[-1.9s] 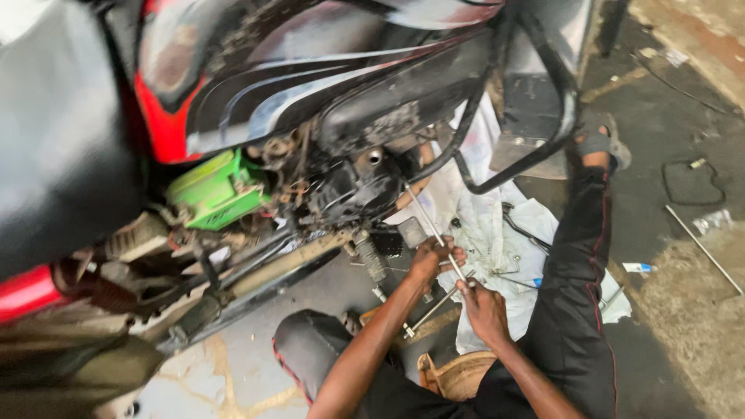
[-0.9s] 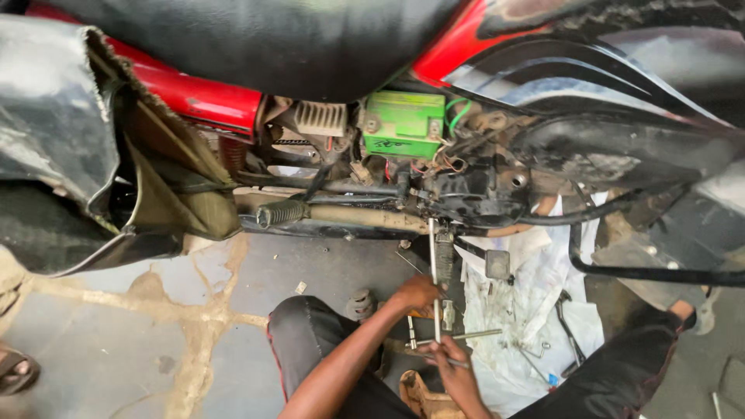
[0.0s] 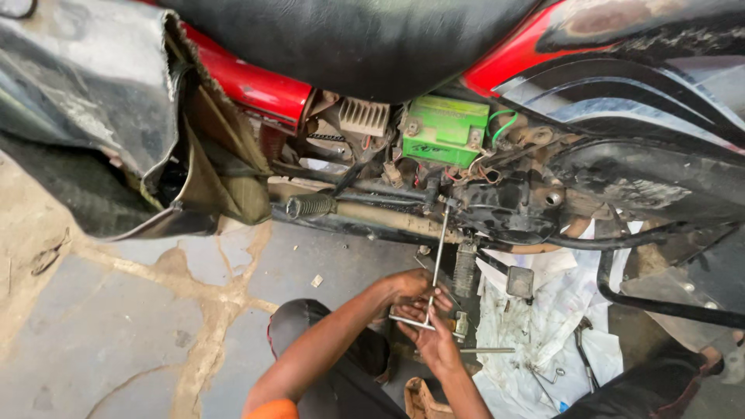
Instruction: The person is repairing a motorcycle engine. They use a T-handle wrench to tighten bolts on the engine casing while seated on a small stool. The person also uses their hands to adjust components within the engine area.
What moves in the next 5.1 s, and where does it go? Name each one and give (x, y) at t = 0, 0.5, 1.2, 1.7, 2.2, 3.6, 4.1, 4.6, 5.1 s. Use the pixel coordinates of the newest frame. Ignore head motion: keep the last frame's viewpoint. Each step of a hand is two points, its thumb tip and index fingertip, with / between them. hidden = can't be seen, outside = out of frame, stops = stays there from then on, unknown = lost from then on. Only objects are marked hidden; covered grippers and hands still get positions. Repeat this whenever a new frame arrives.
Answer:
left hand: (444, 290)/(451, 296) (445, 287)/(448, 293) (444, 295)/(442, 298) (443, 289)/(436, 290) (444, 282)/(446, 288) (443, 284)/(447, 285) (445, 287)/(436, 284) (446, 287)/(455, 286) (441, 284)/(446, 288)
right hand: (431, 308)/(415, 303) (434, 368)/(414, 360) (441, 363)/(426, 352) (441, 364)/(427, 351) (442, 364)/(427, 352) (442, 365)/(429, 351) (423, 345)/(454, 326) (447, 317)/(418, 313) (420, 299)/(427, 300)

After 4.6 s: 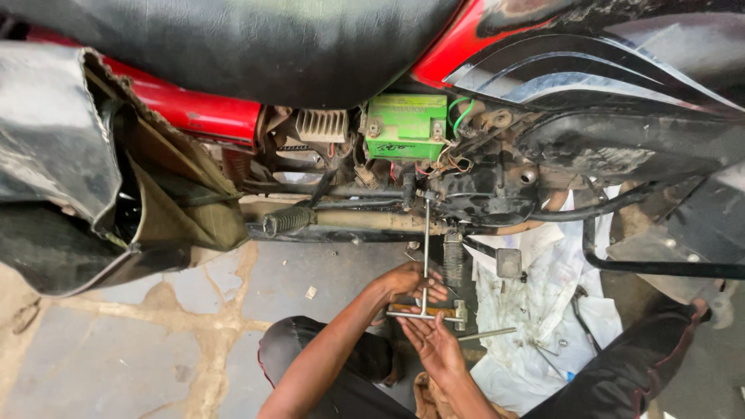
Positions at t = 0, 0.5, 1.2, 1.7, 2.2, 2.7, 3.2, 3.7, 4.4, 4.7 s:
long steel T-handle socket wrench: (426, 256) (422, 253) (427, 267) (439, 241) (447, 252) (439, 255) stops
left hand: (438, 278)/(447, 277) (433, 276)/(438, 279) (432, 272)/(433, 283) (445, 245)/(452, 249) (445, 274)/(459, 272) (445, 277)/(457, 275) (439, 274)/(447, 273) (444, 271)/(447, 273) (441, 269)/(444, 273) (439, 278)/(442, 276)
right hand: (443, 308)/(414, 309) (414, 294)/(421, 295) (419, 334)/(427, 334) (435, 297)/(423, 297) (459, 286)/(435, 293) (434, 299)/(422, 300) (427, 355)/(416, 360) (435, 350)/(423, 353) stops

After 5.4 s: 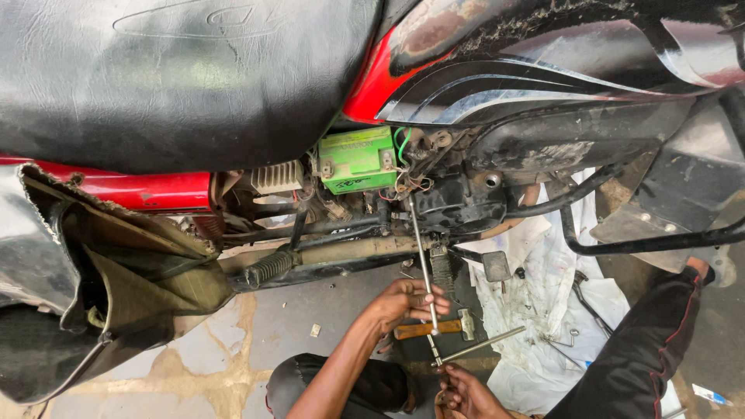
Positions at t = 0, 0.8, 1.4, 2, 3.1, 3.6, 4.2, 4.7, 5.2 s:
long steel T-handle socket wrench: (424, 265) (424, 260) (480, 259) (485, 265) (432, 292) (430, 285) (432, 287) stops
left hand: (431, 295)/(440, 291) (434, 271)/(439, 269) (487, 285)/(499, 280) (488, 285)/(500, 276) (411, 229)/(415, 222) (415, 234)/(415, 222) (418, 238)/(409, 214) stops
right hand: (448, 366)/(439, 371) (437, 313)/(421, 309) (484, 331)/(489, 316) (490, 319)/(485, 302) (434, 329)/(429, 320) (431, 316)/(424, 307) (427, 318)/(428, 302) stops

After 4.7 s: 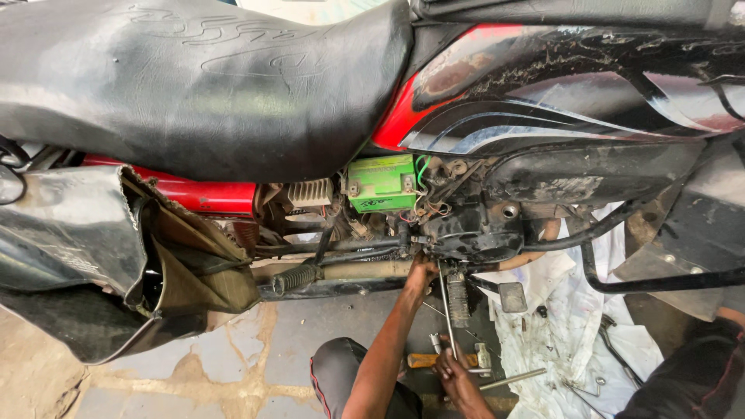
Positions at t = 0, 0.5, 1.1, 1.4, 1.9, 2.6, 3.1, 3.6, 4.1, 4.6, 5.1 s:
left hand: (438, 266)/(427, 240) (438, 266)/(426, 239) (435, 302)/(435, 304) (464, 345)/(466, 350) (457, 339)/(454, 338) (452, 335)/(459, 339) (455, 340)/(459, 339) (458, 345)/(461, 345) (457, 344)/(452, 344) (455, 342)/(450, 341) (456, 338)/(458, 339)
right hand: (444, 342)/(437, 330) (440, 346)/(441, 328) (464, 337)/(439, 346) (460, 339)/(435, 356) (473, 396)/(443, 413) (471, 400)/(446, 405) (471, 398)/(448, 402) (468, 398)/(447, 402) (461, 401)/(447, 405) stops

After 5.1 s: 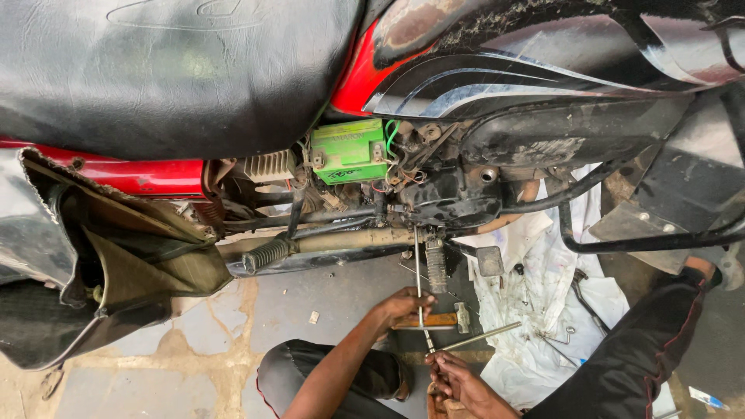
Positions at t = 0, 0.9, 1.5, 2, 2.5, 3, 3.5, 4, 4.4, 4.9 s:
long steel T-handle socket wrench: (419, 280) (422, 280) (422, 277) (423, 275) (424, 289) (470, 285) (471, 280) (469, 278) (459, 278) (457, 279)
left hand: (436, 300)/(437, 300) (439, 301)/(441, 299) (439, 295)/(439, 297) (442, 294)/(437, 288) (438, 301)/(431, 307) (458, 226)/(459, 210) (461, 223)/(444, 196) (463, 223)/(444, 202) (461, 223)/(445, 201) (463, 327)/(475, 318)
right hand: (441, 359)/(429, 363) (417, 347)/(443, 325) (423, 323)/(425, 316) (422, 313)/(418, 305) (428, 352)/(425, 340) (474, 323)/(468, 321) (472, 309)/(468, 306) (473, 309)/(466, 304) (462, 315)/(461, 301) (480, 298)/(450, 310)

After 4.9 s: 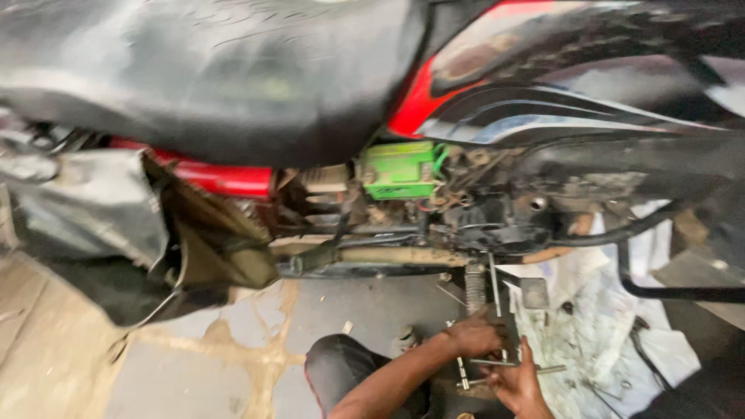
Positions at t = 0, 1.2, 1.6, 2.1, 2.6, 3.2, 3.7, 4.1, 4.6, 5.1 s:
left hand: (499, 360)/(514, 353) (505, 337)/(522, 335) (503, 331)/(515, 331) (509, 347)/(525, 348) (508, 339)/(509, 338) (497, 333)/(518, 327) (510, 337)/(510, 337) (503, 340)/(495, 341) (504, 349)/(494, 348) (499, 342)/(490, 343)
right hand: (521, 332)/(487, 341) (514, 330)/(491, 353) (511, 330)/(487, 353) (524, 319)/(495, 338) (509, 341)/(498, 354) (514, 347)/(505, 350) (512, 347)/(483, 348) (521, 348)/(504, 349) (519, 354)/(515, 354) (505, 357)/(506, 352)

